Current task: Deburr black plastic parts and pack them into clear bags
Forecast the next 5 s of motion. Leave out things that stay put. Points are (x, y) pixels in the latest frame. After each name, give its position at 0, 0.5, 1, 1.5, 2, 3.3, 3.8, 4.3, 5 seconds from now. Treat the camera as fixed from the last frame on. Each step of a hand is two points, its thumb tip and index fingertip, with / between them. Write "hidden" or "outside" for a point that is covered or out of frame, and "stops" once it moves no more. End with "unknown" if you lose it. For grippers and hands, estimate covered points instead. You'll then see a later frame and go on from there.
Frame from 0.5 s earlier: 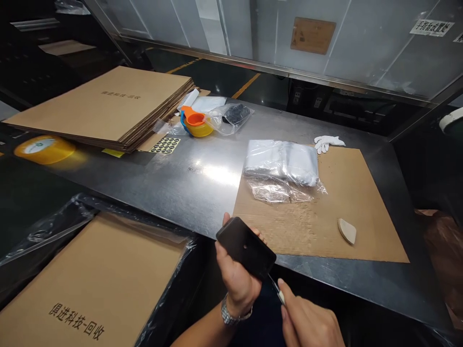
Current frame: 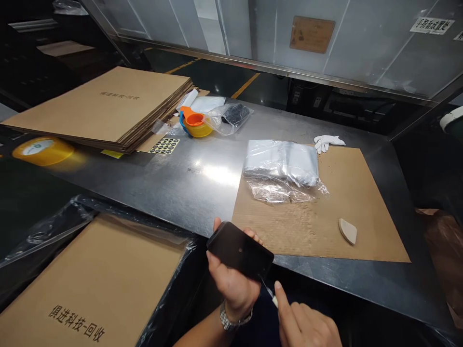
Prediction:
black plastic housing: (240, 251) (239, 252) (245, 249) (252, 253) (253, 255) (259, 257) (261, 252) (280, 270) (289, 302)
utility knife: (276, 303) (276, 302) (282, 297) (296, 293) (295, 296) (298, 293) (292, 328) (304, 291) (313, 267)
left hand: (209, 246)/(216, 217) (206, 251)/(213, 221) (218, 240)/(226, 220) (235, 231)/(242, 214) (233, 234)/(241, 215) (242, 232)/(249, 218) (241, 233)/(250, 215) (275, 238)/(292, 258) (287, 258)/(306, 287)
right hand: (287, 305)/(275, 286) (287, 306)/(276, 287) (296, 302)/(284, 277) (300, 300)/(294, 274) (297, 300)/(292, 276) (302, 297)/(296, 296) (286, 308)/(283, 344) (287, 293)/(295, 299) (294, 271)/(298, 260)

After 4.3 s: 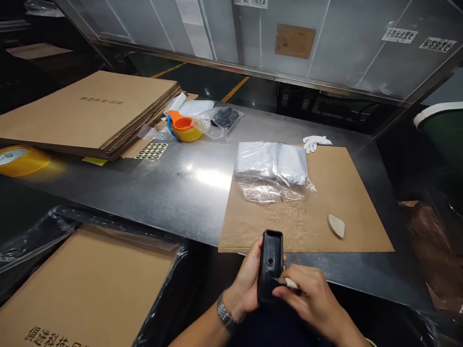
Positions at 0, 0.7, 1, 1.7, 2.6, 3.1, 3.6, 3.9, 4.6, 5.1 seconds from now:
black plastic housing: (271, 267) (281, 297) (282, 303) (268, 271) (275, 287) (272, 274) (269, 246) (274, 224) (270, 224) (270, 224)
utility knife: (293, 284) (301, 261) (304, 261) (293, 279) (317, 251) (316, 229) (308, 218) hidden hidden hidden
left hand: (266, 237)/(282, 254) (278, 255)/(296, 281) (278, 258)/(298, 298) (257, 239)/(266, 232) (272, 248)/(293, 281) (267, 242)/(290, 264) (264, 225)/(274, 230) (273, 215)/(268, 203) (264, 215)/(267, 208) (258, 205)/(258, 198)
right hand: (276, 288)/(286, 293) (283, 266)/(288, 256) (289, 260)/(286, 268) (276, 289)/(283, 294) (303, 241)/(300, 242) (317, 227)/(314, 223) (306, 219)/(303, 213) (290, 199)/(283, 195) (271, 196)/(274, 194) (263, 197)/(265, 204)

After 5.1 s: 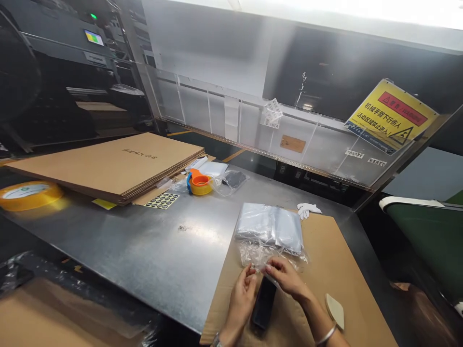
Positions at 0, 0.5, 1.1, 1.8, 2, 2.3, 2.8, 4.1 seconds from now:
black plastic housing: (264, 303) (264, 303) (264, 303) (264, 303) (264, 303) (266, 300) (277, 332) (270, 335)
small clear plastic bag: (258, 262) (275, 301) (277, 313) (271, 306) (266, 309) (240, 304) (249, 306) (265, 315)
left hand: (257, 275)/(256, 266) (262, 280)/(266, 275) (259, 285)/(259, 273) (266, 319)/(265, 314) (250, 321)/(263, 311) (223, 296)/(230, 286) (237, 300)/(243, 290) (258, 336)/(268, 320)
right hand: (263, 265)/(264, 273) (298, 295)/(281, 288) (295, 306)/(295, 323) (279, 321)/(283, 330) (265, 329)/(264, 335) (268, 311)/(270, 314) (290, 344)/(287, 343) (279, 341)/(273, 333)

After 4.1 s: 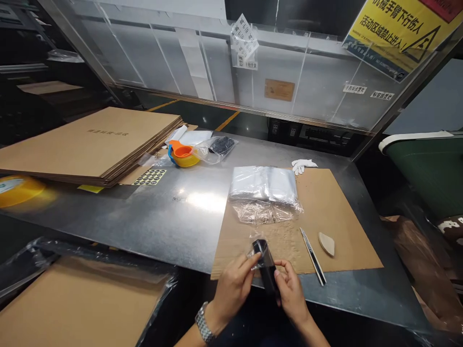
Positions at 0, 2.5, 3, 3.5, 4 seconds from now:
black plastic housing: hidden outside (455, 166) (378, 225) (281, 298)
beige wedge-shaped pad: (327, 244) (327, 244) (327, 244) (327, 244) (320, 274)
right hand: (275, 270)/(271, 265) outside (453, 169)/(460, 163) (310, 257)/(307, 237) (322, 287)/(314, 258)

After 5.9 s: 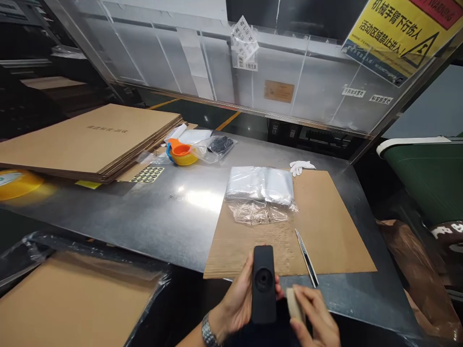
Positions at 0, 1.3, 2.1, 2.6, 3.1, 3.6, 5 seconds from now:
black plastic housing: (263, 284) (263, 284) (266, 282) (275, 290) (274, 308) (272, 303) (237, 265)
beige wedge-shaped pad: (294, 307) (272, 316) (320, 242) stops
left hand: (256, 252)/(276, 268) (261, 257)/(274, 277) (265, 294)/(266, 255) (285, 310)/(279, 266) (279, 332)/(277, 275) (276, 311)/(278, 273) (223, 246)/(245, 247)
right hand: (294, 322)/(291, 294) (272, 331)/(262, 307) (317, 243)/(319, 234) (288, 290)/(288, 266) (288, 303)/(285, 288) (287, 297)/(292, 291) unknown

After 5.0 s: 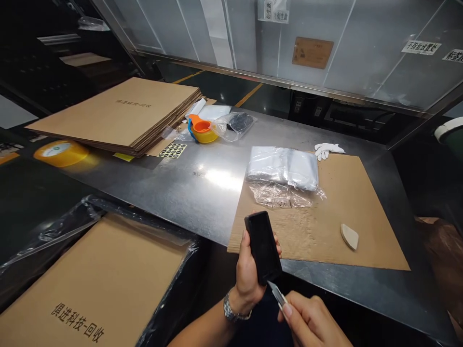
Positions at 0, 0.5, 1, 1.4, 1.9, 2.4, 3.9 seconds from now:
black plastic housing: (263, 247) (261, 245) (258, 246) (256, 246) (254, 245) (254, 247) (246, 246)
utility knife: hidden hidden hidden (282, 305) (287, 302) (284, 304) (282, 295)
left hand: (250, 227)/(272, 231) (246, 229)/(263, 219) (240, 232)/(253, 216) (237, 236)/(255, 223) (233, 237)/(237, 216) (234, 241)/(237, 217) (226, 247)/(224, 221)

